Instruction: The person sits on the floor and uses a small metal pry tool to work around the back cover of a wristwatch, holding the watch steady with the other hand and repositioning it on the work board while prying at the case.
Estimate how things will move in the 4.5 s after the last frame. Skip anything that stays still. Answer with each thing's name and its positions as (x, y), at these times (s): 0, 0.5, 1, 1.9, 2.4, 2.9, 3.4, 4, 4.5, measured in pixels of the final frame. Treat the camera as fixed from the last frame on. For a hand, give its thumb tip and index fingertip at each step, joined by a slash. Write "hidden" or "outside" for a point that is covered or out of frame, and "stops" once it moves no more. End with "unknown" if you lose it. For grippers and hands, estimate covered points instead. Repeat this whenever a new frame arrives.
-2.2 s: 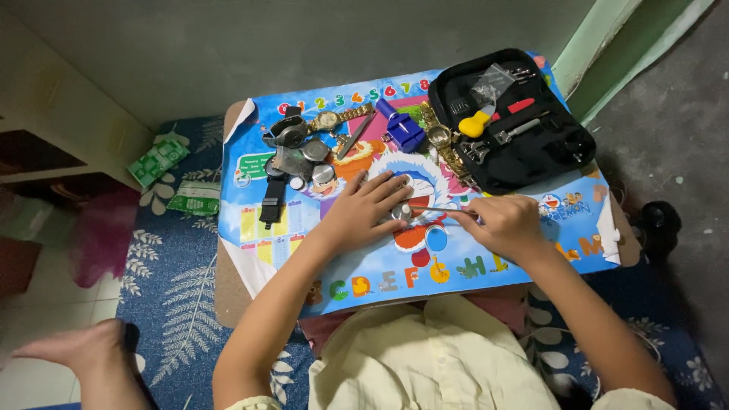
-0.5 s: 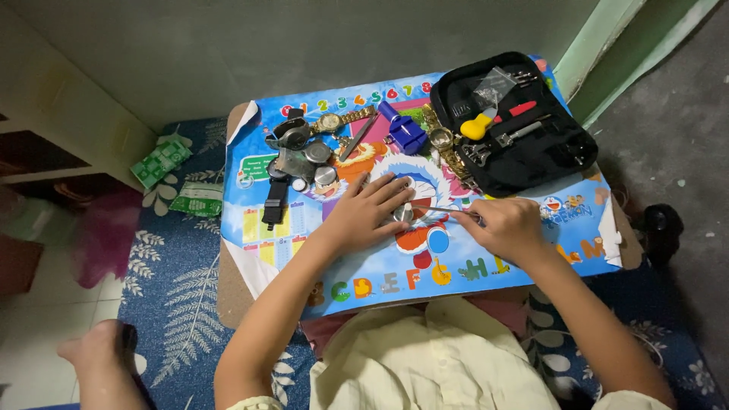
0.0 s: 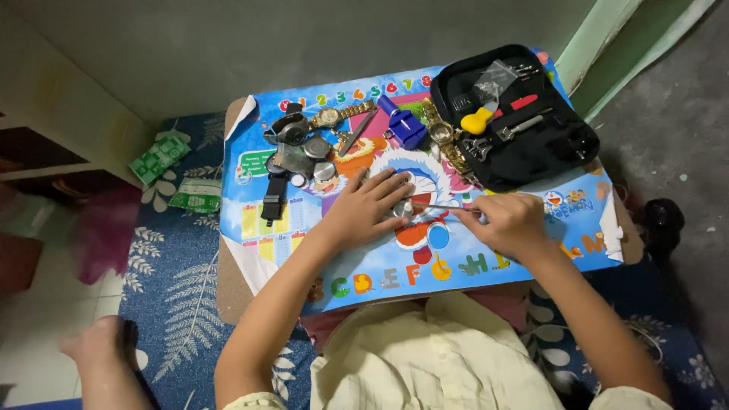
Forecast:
left hand: (409, 222)/(412, 187) (409, 221)/(412, 187) (409, 222)/(411, 188) (406, 217)/(410, 190) (400, 226)/(405, 205) (399, 230)/(405, 207) (399, 232)/(405, 209) (400, 232)/(404, 209) (402, 233)/(410, 207)

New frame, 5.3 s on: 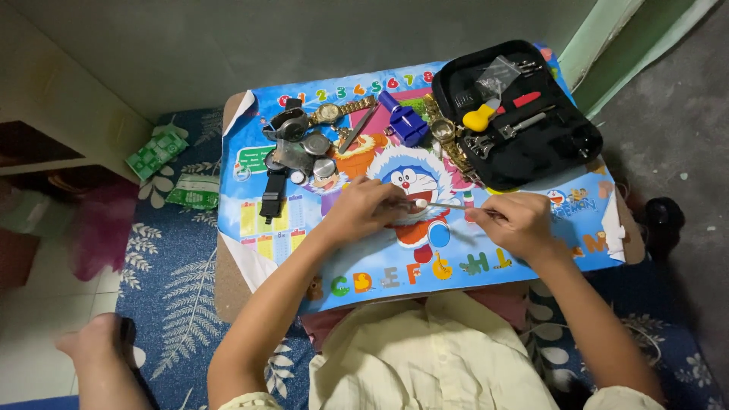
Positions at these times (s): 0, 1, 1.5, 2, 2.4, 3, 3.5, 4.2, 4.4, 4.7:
thin metal pry tool: (458, 207) (444, 216) (440, 212) (438, 215) (440, 213) (439, 217) (441, 213) stops
left hand: (402, 213)/(403, 201) (399, 233)/(406, 194) (402, 228)/(400, 208) (403, 234)/(410, 187) (372, 232)/(375, 160) (372, 231)/(377, 169) (372, 229)/(378, 169) stops
right hand: (465, 203)/(494, 222) (452, 214)/(484, 226) (451, 212)/(478, 221) (449, 217)/(475, 221) (450, 215)/(474, 221) (453, 218)/(467, 219) stops

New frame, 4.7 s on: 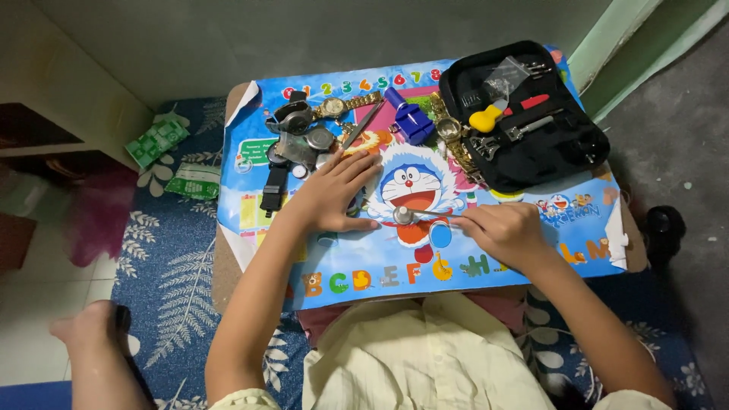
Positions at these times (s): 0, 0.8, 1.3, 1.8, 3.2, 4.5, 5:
thin metal pry tool: (440, 214) (440, 216) (441, 215) (449, 213) (448, 219) (453, 224) (447, 218)
round silver watch case: (402, 215) (402, 215) (402, 215) (400, 216) (417, 228) (405, 225) (404, 217)
left hand: (377, 227)/(381, 166) (382, 212)/(380, 173) (383, 213)/(380, 176) (391, 216)/(391, 183) (390, 195)/(389, 175) (414, 232)/(414, 217) (404, 227)/(402, 203)
right hand: (454, 216)/(471, 221) (454, 217)/(470, 222) (455, 215)/(472, 221) (458, 214)/(474, 218) (457, 219)/(474, 223) (464, 221)/(488, 231) (460, 217)/(479, 228)

